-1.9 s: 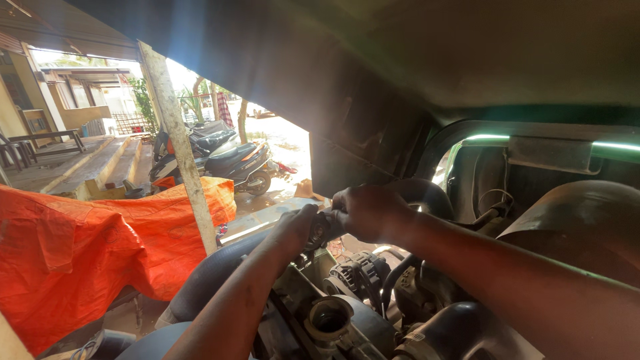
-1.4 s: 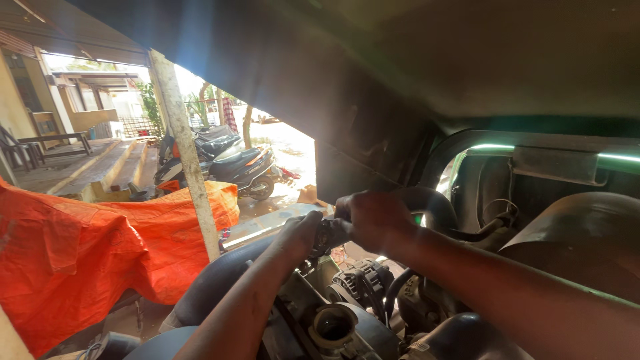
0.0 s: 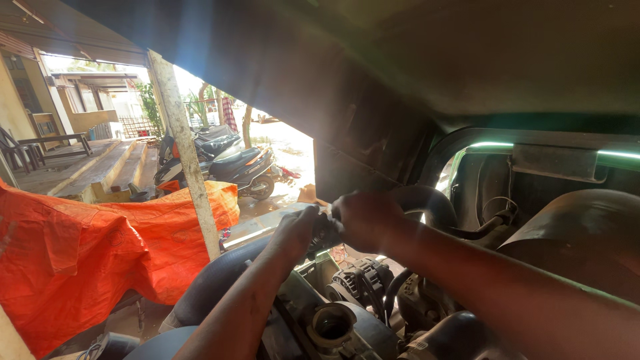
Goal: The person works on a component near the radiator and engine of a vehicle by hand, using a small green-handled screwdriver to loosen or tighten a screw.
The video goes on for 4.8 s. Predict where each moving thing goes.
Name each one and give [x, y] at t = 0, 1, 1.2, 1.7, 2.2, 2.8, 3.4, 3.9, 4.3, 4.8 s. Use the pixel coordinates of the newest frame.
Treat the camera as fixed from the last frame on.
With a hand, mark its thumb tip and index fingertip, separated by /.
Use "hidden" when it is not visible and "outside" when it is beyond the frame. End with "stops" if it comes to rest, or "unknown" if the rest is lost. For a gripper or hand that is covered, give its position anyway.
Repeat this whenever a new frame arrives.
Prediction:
right hand: [332, 225]/[340, 224] [337, 225]/[340, 220] [339, 225]/[334, 222] [327, 227]/[327, 219] [328, 228]/[329, 219] [329, 228]/[330, 218] [333, 226]/[332, 219] [334, 231]/[329, 223] stops

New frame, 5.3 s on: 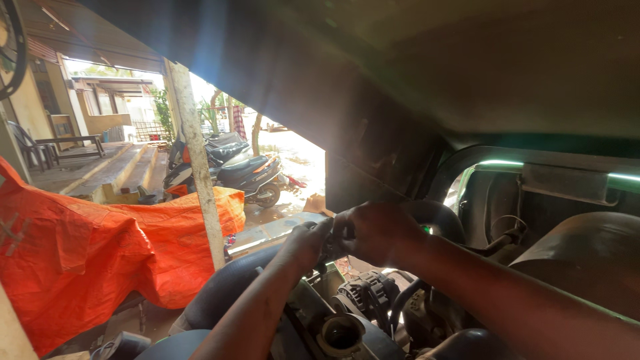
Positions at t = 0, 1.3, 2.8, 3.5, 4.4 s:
small green-handled screwdriver: [341, 231] [344, 228] [351, 228] [351, 228] [355, 221]
left hand: [330, 220]/[328, 237] [335, 214]/[335, 231] [334, 222]/[334, 233] [336, 225]/[335, 233] [340, 227]/[340, 228]
right hand: [340, 244]/[339, 239] [342, 241]/[346, 233] [345, 235]/[350, 224] [346, 235]/[351, 225] [348, 228]/[367, 229]

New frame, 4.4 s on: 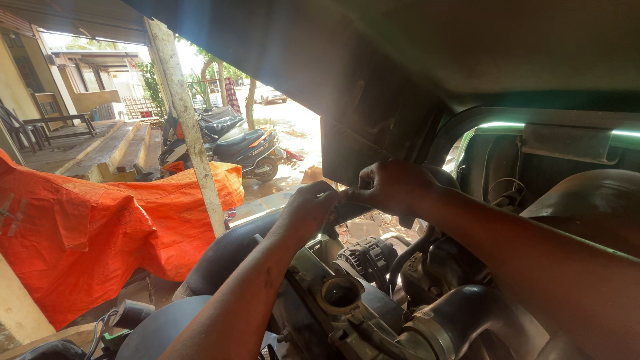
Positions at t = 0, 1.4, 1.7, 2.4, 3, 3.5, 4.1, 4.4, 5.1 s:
small green-handled screwdriver: [352, 189] [358, 187] [367, 199] [359, 204] [358, 204] [359, 202] [360, 200] [359, 206] [371, 189]
left hand: [336, 196]/[337, 198] [350, 188]/[324, 185] [338, 187]/[329, 194] [335, 194]/[334, 212] [333, 189]/[335, 207] [334, 191]/[335, 208] [335, 190]/[338, 209] [335, 190]/[337, 207] [346, 179]/[344, 192]
right hand: [345, 196]/[364, 197] [359, 198]/[356, 187] [357, 207]/[352, 195] [364, 211]/[361, 203] [361, 206]/[361, 200] [363, 205]/[358, 195] [362, 208]/[361, 199] [364, 211]/[358, 202] [367, 199]/[372, 190]

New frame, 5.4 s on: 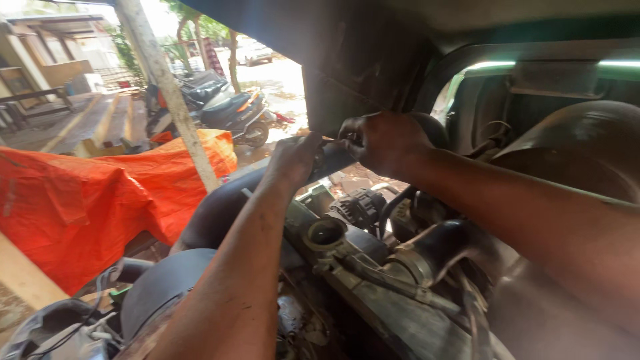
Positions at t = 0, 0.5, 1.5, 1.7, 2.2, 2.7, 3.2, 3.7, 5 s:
left hand: [316, 134]/[317, 150] [323, 132]/[323, 154] [324, 134]/[322, 149] [328, 138]/[325, 159] [337, 136]/[325, 165] [323, 126]/[325, 158] [327, 125]/[323, 156] [330, 127]/[324, 158] [333, 130]/[324, 156]

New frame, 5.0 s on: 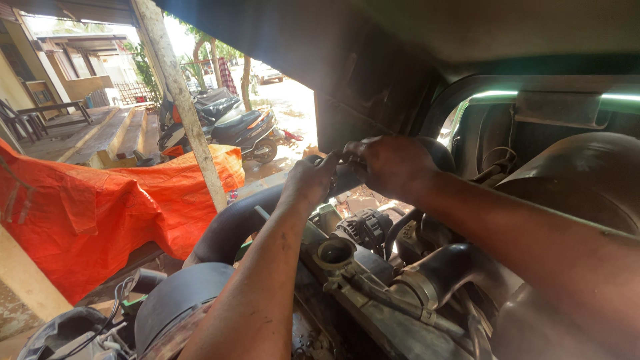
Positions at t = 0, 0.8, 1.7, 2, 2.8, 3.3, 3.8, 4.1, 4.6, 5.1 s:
left hand: [340, 151]/[330, 175] [335, 151]/[329, 178] [343, 152]/[334, 177] [343, 153]/[334, 180] [347, 158]/[343, 166] [340, 162]/[335, 177] stops
right hand: [345, 168]/[349, 152] [352, 168]/[351, 161] [354, 170]/[354, 159] [351, 175]/[355, 166] [356, 167]/[356, 156] [361, 176]/[352, 169] [357, 170]/[354, 161] [359, 173]/[351, 160] [354, 169]/[355, 157] [358, 172]/[352, 163]

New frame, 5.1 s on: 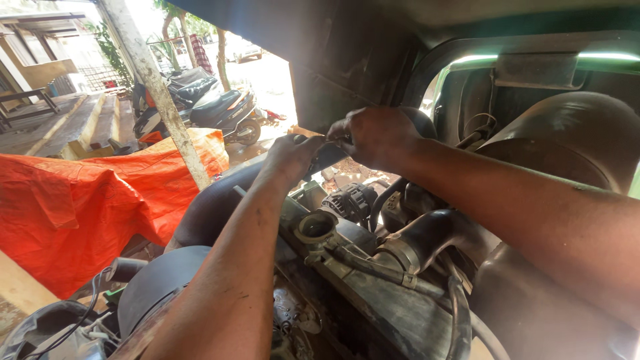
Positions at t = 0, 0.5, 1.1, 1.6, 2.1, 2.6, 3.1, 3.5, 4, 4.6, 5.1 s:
small green-handled screwdriver: [336, 141] [332, 140] [333, 142] [331, 137] [332, 141] [329, 143] [331, 146] [330, 143] [327, 145] [323, 140] [318, 140]
left hand: [321, 138]/[314, 153] [319, 130]/[313, 147] [317, 129]/[313, 150] [315, 128]/[313, 147] [314, 129]/[312, 151] [315, 130]/[313, 154] [317, 132]/[314, 158] [313, 127]/[314, 154] [307, 117]/[306, 150] [314, 121]/[313, 152] [312, 126]/[310, 153]
right hand: [337, 147]/[330, 138] [332, 147]/[326, 135] [337, 148]/[331, 139] [334, 144]/[337, 128] [338, 146]/[343, 132] [329, 149]/[333, 128] [335, 150]/[331, 142] [335, 148]/[334, 135] [331, 148]/[331, 140] [335, 149]/[330, 135] [321, 146]/[322, 133]

